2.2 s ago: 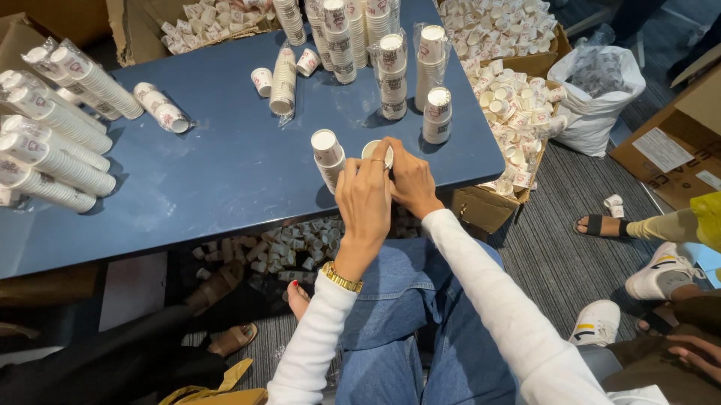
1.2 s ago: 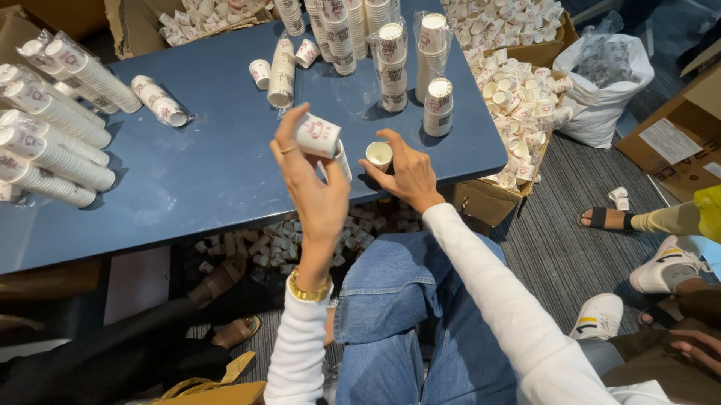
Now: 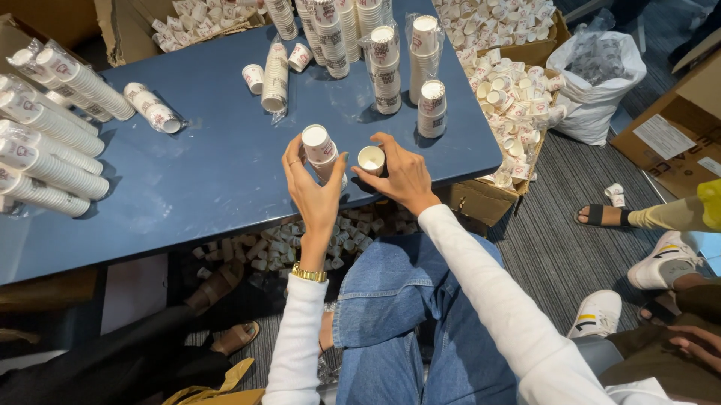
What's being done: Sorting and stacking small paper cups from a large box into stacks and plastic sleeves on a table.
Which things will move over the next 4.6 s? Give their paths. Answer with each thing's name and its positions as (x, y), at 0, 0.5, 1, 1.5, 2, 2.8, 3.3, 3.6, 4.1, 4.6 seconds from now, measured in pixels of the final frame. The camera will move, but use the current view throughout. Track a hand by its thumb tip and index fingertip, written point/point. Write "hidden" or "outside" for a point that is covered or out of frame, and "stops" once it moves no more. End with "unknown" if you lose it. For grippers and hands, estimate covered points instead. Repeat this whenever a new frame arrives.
white paper cup with red print: (371, 160) (370, 159) (374, 157) (372, 139) (298, 142) (312, 135) (316, 142) stops
left hand: (343, 155)/(301, 134) (380, 177)/(376, 151) (385, 167)/(377, 146) (374, 170)/(384, 138) (326, 139)/(281, 112) (338, 134)/(307, 131) (339, 144)/(313, 138) (354, 165)/(308, 155) (376, 165)/(368, 148) (390, 166)/(382, 151)
right hand: (355, 169)/(374, 137) (368, 168)/(368, 145) (374, 168)/(372, 142) (376, 169)/(381, 146) (361, 165)/(377, 144) (363, 164)/(378, 145) (365, 164)/(378, 146) (362, 168)/(380, 139) (369, 167)/(384, 145) (368, 169)/(394, 137)

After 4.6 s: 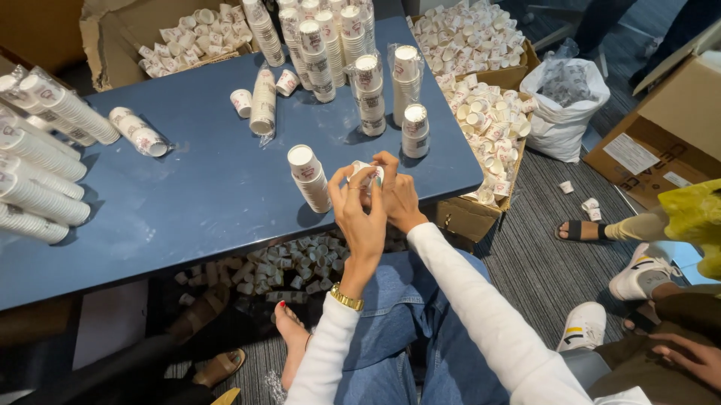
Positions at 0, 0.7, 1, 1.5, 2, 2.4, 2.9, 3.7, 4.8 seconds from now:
white paper cup with red print: (365, 175) (305, 159) (303, 155) (303, 155) hidden hidden hidden hidden hidden
clear plastic sleeve: hidden hidden hidden hidden hidden outside (144, 285) (302, 165) (351, 181)
left hand: (377, 183)/(370, 169) (325, 165)/(286, 143) (335, 206)/(293, 196) (339, 206)/(300, 199) (289, 232)/(247, 229) (259, 266)/(216, 255) (285, 197)/(261, 176) (255, 197)/(269, 194) (286, 198)/(288, 193)
right hand: (357, 187)/(381, 156) (353, 184)/(368, 159) (352, 183)/(368, 159) (385, 169)/(385, 174) outside outside (218, 289)/(179, 273) (365, 130)/(368, 123) (388, 113)/(404, 127)

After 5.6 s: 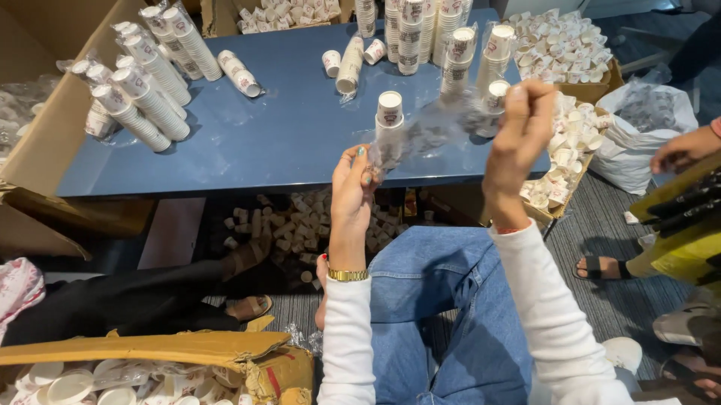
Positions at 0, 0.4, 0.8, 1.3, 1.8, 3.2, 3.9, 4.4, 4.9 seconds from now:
tall stack of white paper cups: (389, 129) (389, 129) (389, 129) (394, 122) (402, 117) (392, 132) (387, 128) (389, 123) (392, 129)
clear plastic sleeve: (428, 129) (344, 188) (397, 65) (388, 125) (392, 122) (385, 135) (384, 131) (386, 125) (389, 130)
left hand: (360, 149)/(368, 150) (384, 146)/(379, 139) (364, 99)/(361, 103) (383, 159)/(368, 136) (408, 146)/(384, 118) (389, 169)/(381, 163) (391, 153)/(382, 150) (391, 148)/(395, 129) (394, 152)/(395, 137)
right hand: (521, 89)/(512, 95) (438, 114)/(410, 122) (416, 92)/(425, 74) (411, 144)/(409, 128) (409, 148)/(412, 131) (404, 157)/(413, 150) (400, 157)/(405, 154) (397, 159)/(406, 155) (402, 159)/(409, 166)

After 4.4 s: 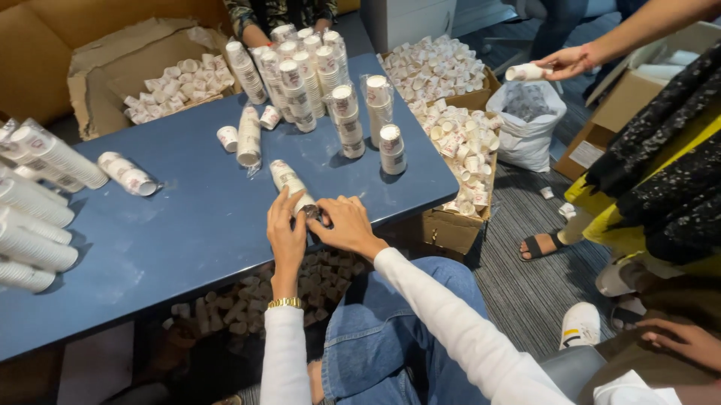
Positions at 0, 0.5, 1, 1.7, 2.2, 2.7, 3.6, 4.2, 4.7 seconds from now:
tall stack of white paper cups: (293, 189) (299, 192) (293, 194) (265, 170) (314, 147) (308, 149) stops
clear plastic sleeve: (293, 189) (299, 192) (293, 194) (265, 170) (314, 147) (308, 149) stops
white paper cup with red print: (229, 138) (229, 138) (229, 138) (229, 138) (229, 138) (229, 138) (229, 138) (229, 138) (195, 182)
left hand: (303, 211)/(301, 192) (308, 214)/(304, 199) (301, 218)/(293, 200) (293, 188)/(260, 173) (329, 179)/(302, 159) (196, 231)/(189, 225) (217, 220)/(211, 225) (218, 217)/(206, 226) (208, 213)/(192, 221)
right hand: (311, 220)/(319, 213) (318, 217)/(327, 221) (313, 217)/(321, 221) (307, 215)/(315, 184) (327, 201)/(332, 191) (315, 213)/(319, 209) (261, 135)/(255, 125) (218, 190)/(220, 158) (200, 187)/(173, 175)

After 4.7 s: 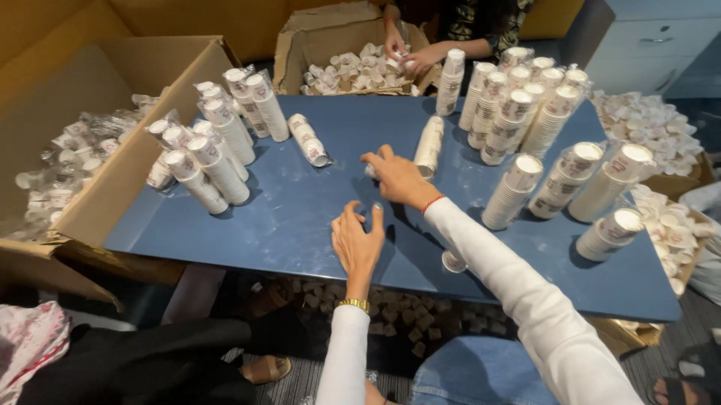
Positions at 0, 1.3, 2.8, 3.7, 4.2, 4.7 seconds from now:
white paper cup with red print: (454, 261) (454, 261) (467, 249) (455, 255) (458, 264) (458, 264)
white paper cup with red print: (373, 170) (399, 243) (470, 238) (457, 247) (460, 261) (460, 261)
left hand: (384, 211)/(363, 209) (376, 221)/(391, 232) (480, 249)/(458, 225) (463, 257)/(441, 231) (463, 259)/(432, 236) (457, 323)/(413, 281)
right hand: (380, 180)/(363, 158) (407, 251)/(405, 231) (465, 262)/(476, 231) (466, 271)/(450, 238) (387, 329)/(369, 289) outside

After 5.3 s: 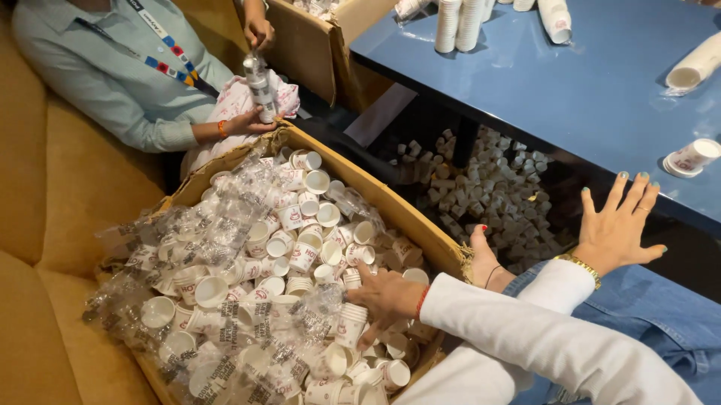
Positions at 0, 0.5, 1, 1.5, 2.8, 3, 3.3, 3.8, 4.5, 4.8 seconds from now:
white paper cup with red print: (686, 161) (686, 161) (686, 161) (686, 161) (675, 177) (668, 185) (668, 185) (668, 182) hidden hidden
white paper cup with red print: (695, 155) (695, 155) (695, 155) (695, 155) (686, 172) (667, 180) (667, 180) (667, 176) hidden hidden
bunch of white paper cups: (354, 281) (351, 280) (354, 274) (420, 223) outside outside outside outside stops
white paper cup with red print: hidden hidden hidden hidden outside outside outside outside (690, 178) hidden
left hand: (599, 247)/(597, 185) (625, 243)/(624, 176) (635, 258)/(636, 193) (604, 235)/(614, 189) (683, 187)/(673, 164) (667, 156)/(649, 145) (651, 135)/(648, 149) (681, 161)/(666, 153) (674, 201)/(675, 164) (675, 200)/(683, 147)
right hand: (367, 355)/(349, 299) (359, 353)/(359, 301) (356, 331)/(342, 300) (407, 277)/(398, 238) outside outside outside outside (692, 176)/outside (649, 178)/(662, 166)

